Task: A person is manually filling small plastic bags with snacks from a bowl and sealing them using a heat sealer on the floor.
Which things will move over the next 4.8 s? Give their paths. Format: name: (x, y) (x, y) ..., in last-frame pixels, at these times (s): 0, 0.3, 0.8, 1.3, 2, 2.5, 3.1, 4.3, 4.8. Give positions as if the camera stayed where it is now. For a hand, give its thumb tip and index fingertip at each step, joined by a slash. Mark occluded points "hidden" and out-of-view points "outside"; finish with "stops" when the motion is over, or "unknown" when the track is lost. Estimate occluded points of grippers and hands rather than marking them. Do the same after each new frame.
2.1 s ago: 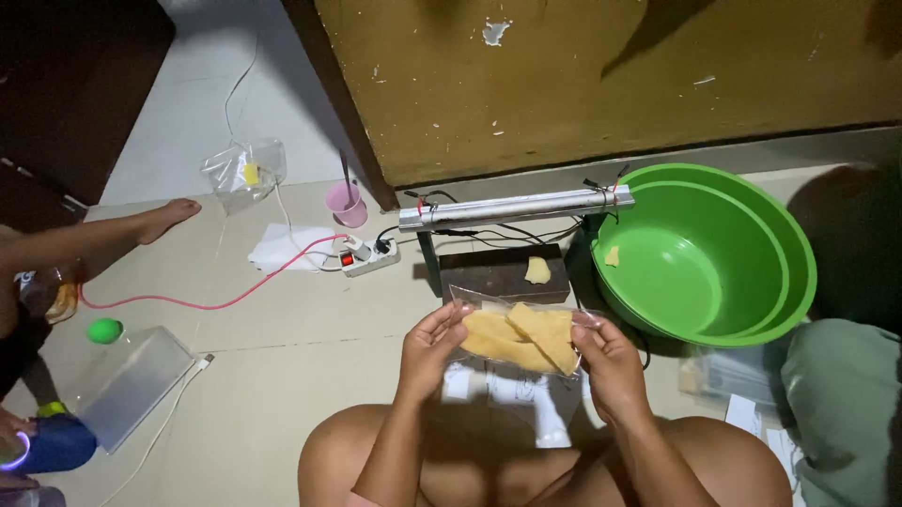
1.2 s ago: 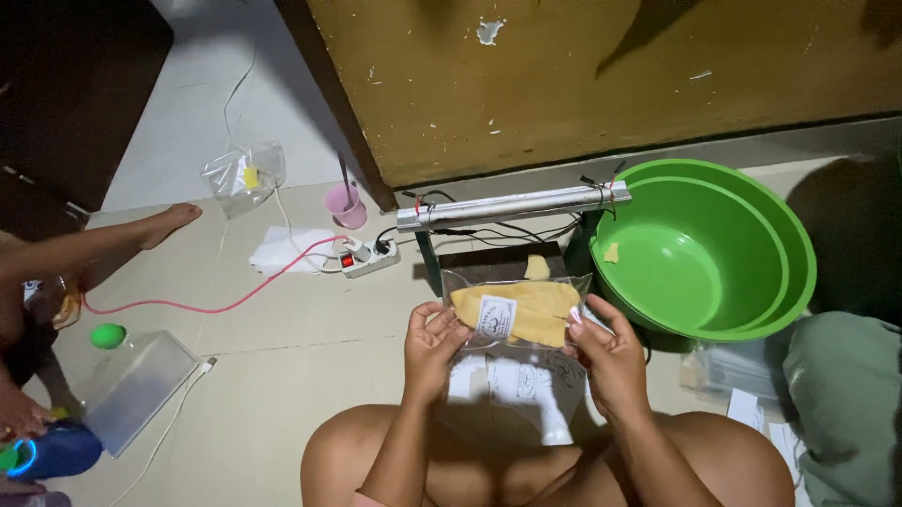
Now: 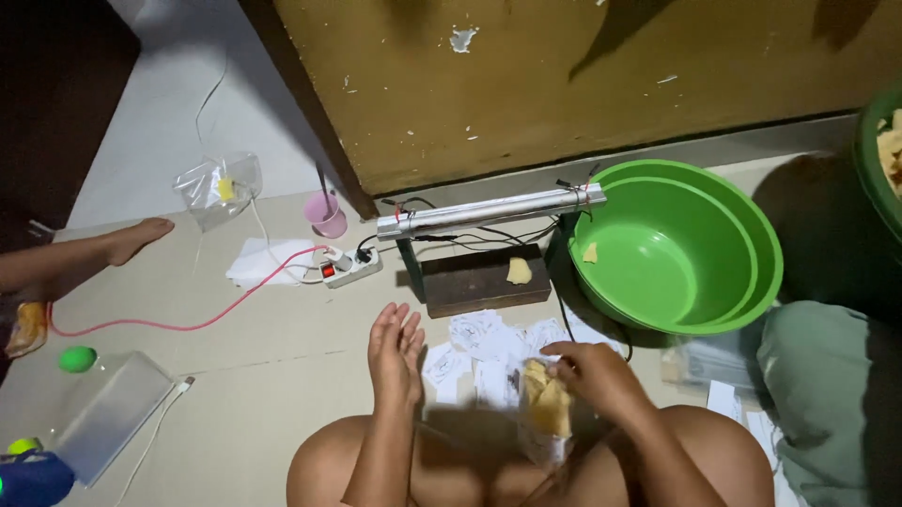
clear bag of yellow chips: (545, 406) (526, 391) (499, 325) (503, 311) (487, 359) (496, 314) (499, 315) (493, 305) (492, 335)
left hand: (393, 321)/(390, 306) (421, 324)/(422, 308) (457, 336)/(444, 311) (458, 336)/(426, 302) (449, 331)/(450, 317) (497, 367)/(477, 314) (502, 367)/(491, 314) (490, 349)/(465, 309) (454, 349)/(450, 316)
right hand: (559, 369)/(545, 355) (553, 359)/(534, 345) (564, 328)/(555, 319) (558, 325)/(581, 287) (502, 400)/(501, 343) (516, 357)/(516, 317) (510, 365)/(512, 330) (515, 360)/(517, 335) (525, 355)/(562, 284)

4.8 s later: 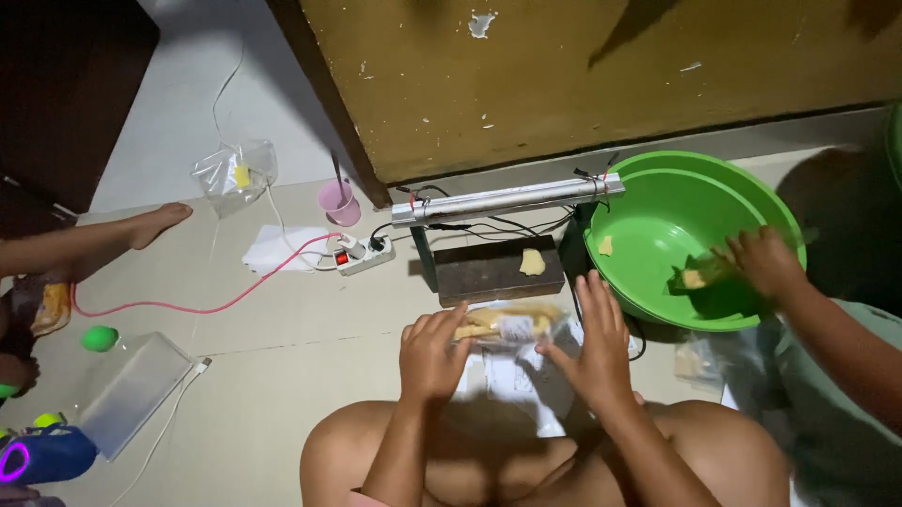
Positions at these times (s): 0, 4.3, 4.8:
clear bag of curved yellow chips: hidden (693, 244) (507, 387)
right hand: (540, 348)/(581, 277) (760, 264)/(746, 238) (530, 330)/(521, 314)

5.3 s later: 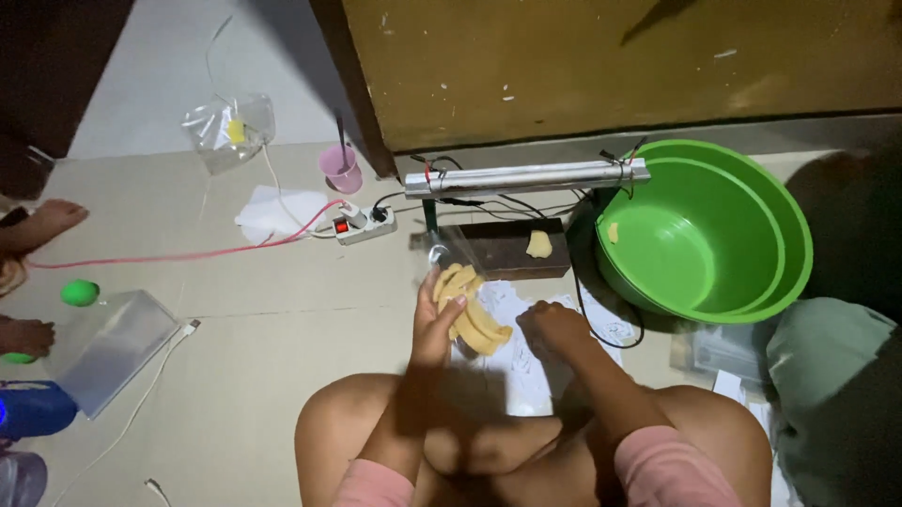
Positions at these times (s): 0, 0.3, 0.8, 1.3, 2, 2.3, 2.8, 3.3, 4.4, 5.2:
clear bag of curved yellow chips: (467, 303) (466, 307) (471, 322) (508, 346) (521, 341) (526, 342) (527, 349) (530, 349) (523, 387) (553, 389)
white printed paper label: hidden hidden (531, 328) (570, 312) (567, 311) (557, 317) (549, 339) (537, 344) (543, 366) hidden
left hand: (460, 299)/(431, 271) (462, 301)/(431, 273) (474, 316)/(441, 285) (517, 353)/(487, 301) (539, 369)/(516, 308) (531, 362)/(523, 322) (533, 369)/(522, 317) (533, 366)/(525, 316) (530, 381)/(540, 341) (543, 392)/(527, 327)
right hand: (535, 338)/(530, 330) (524, 359)/(513, 351) (547, 332)/(544, 319) (592, 318)/(586, 312) (585, 307)/(576, 302) (577, 319)/(570, 316) (559, 342)/(555, 340) (551, 351)/(554, 344) (563, 375)/(555, 375) (597, 356)/(579, 348)

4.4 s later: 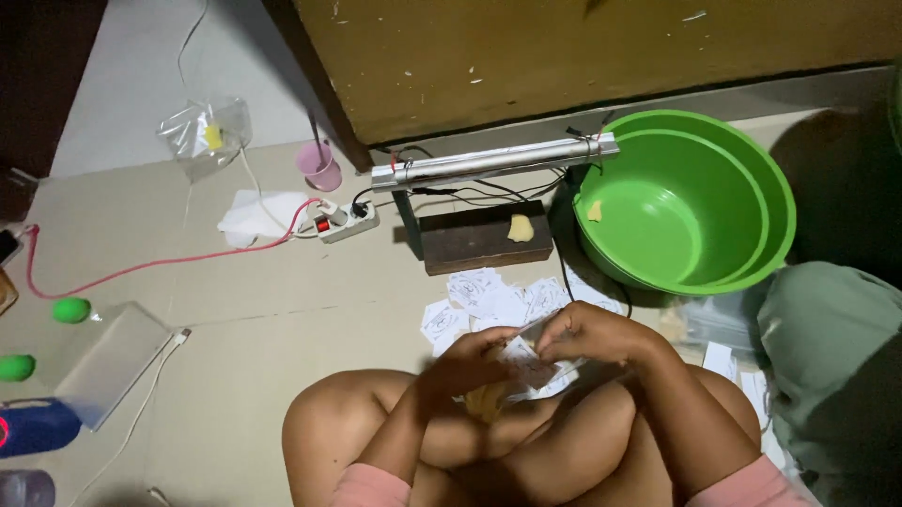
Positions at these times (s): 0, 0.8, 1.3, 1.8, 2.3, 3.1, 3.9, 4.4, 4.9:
clear bag of curved yellow chips: (505, 377) (525, 379) (548, 380) (554, 417) (532, 398) (521, 345) (484, 258) (477, 250) (474, 247)
white printed paper label: (523, 355) hidden hidden hidden hidden (522, 353) (486, 247) (477, 235) (474, 231)
left hand: (512, 371)/(521, 329) (516, 383)/(499, 317) (511, 376)/(511, 366) (483, 401)/(477, 408) (472, 380)/(499, 377) (474, 322)/(470, 314) (444, 205)/(447, 208) (430, 198)/(434, 202) (426, 194)/(431, 198)
right hand: (543, 363)/(536, 363) (567, 343)/(550, 336) (593, 382)/(582, 367) (638, 374)/(623, 403) (605, 357)/(577, 358) (569, 304)/(573, 309) (526, 202)/(523, 200) (514, 192)/(515, 193) (510, 189)/(511, 192)

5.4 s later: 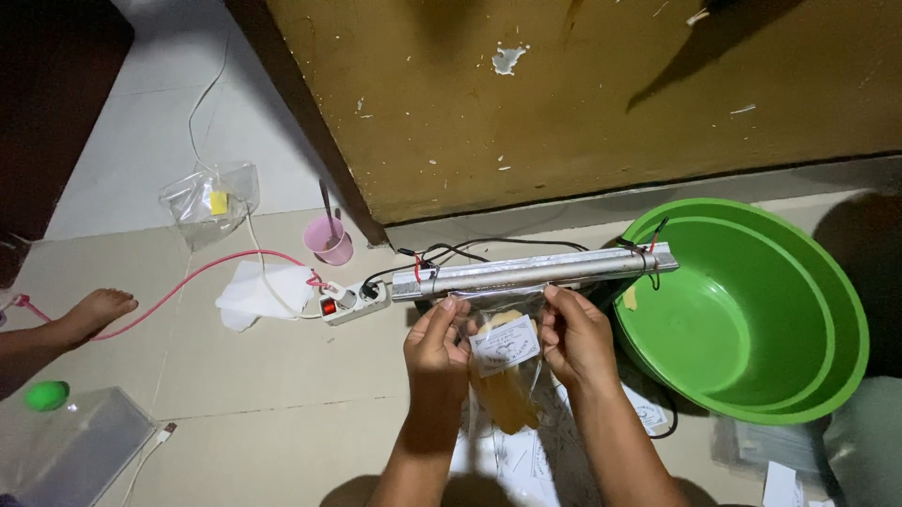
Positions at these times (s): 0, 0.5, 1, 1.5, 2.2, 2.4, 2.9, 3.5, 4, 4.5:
clear bag of curved yellow chips: (505, 363) (505, 367) (504, 368) (529, 422) outside (560, 481) (547, 427) (531, 411) (534, 411) (541, 421)
white printed paper label: (503, 345) (502, 349) (503, 348) (527, 401) outside (560, 455) (533, 413) (475, 423) (482, 398) (485, 406)
left hand: (450, 302)/(457, 301) (447, 307)/(454, 305) (444, 309)/(453, 307) (458, 411)/(472, 416) outside/(493, 428) (564, 494)/(532, 410) (511, 445)/(494, 390) (482, 447)/(479, 385) (491, 442)/(472, 380) (494, 446)/(484, 392)
right hand: (546, 293)/(547, 297) (542, 295)/(543, 299) (541, 293)/(543, 296) (497, 426)/(497, 417) outside/(580, 439) (598, 490)/(558, 431) (561, 444)/(564, 421) (617, 427)/(621, 379) (617, 426)/(610, 392) (590, 454)/(596, 391)

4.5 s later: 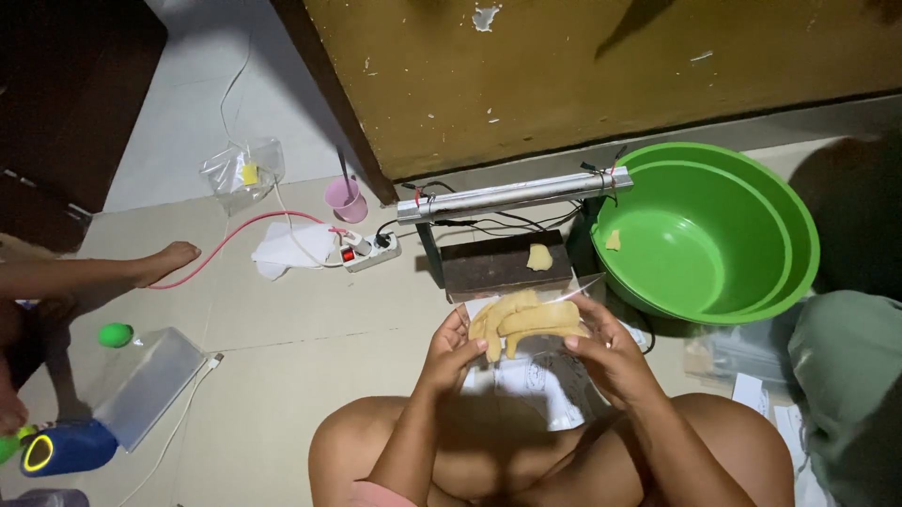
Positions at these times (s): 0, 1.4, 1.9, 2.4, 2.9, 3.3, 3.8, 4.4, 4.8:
clear bag of curved yellow chips: (526, 323) (524, 333) (517, 303) (521, 322) (535, 330) (528, 340) (526, 337) (526, 340) (522, 329)
white printed paper label: (479, 313) (482, 326) (485, 309) (487, 333) (495, 339) (485, 344) (481, 341) stops
left hand: (487, 343)/(479, 306) (462, 315)/(476, 311) (483, 329)/(477, 312) (483, 329)/(481, 311) (489, 333)/(485, 320) (481, 330)/(483, 304) (481, 325)/(479, 299) (476, 321)/(474, 295) (471, 319)/(473, 306)
right hand: (565, 343)/(572, 297) (573, 337)/(569, 333) (589, 315)/(603, 284) (582, 321)/(601, 287) (585, 315)/(597, 285) (582, 317)/(587, 305) (598, 311)/(598, 304) (621, 305)/(598, 303) (573, 320)/(571, 302)

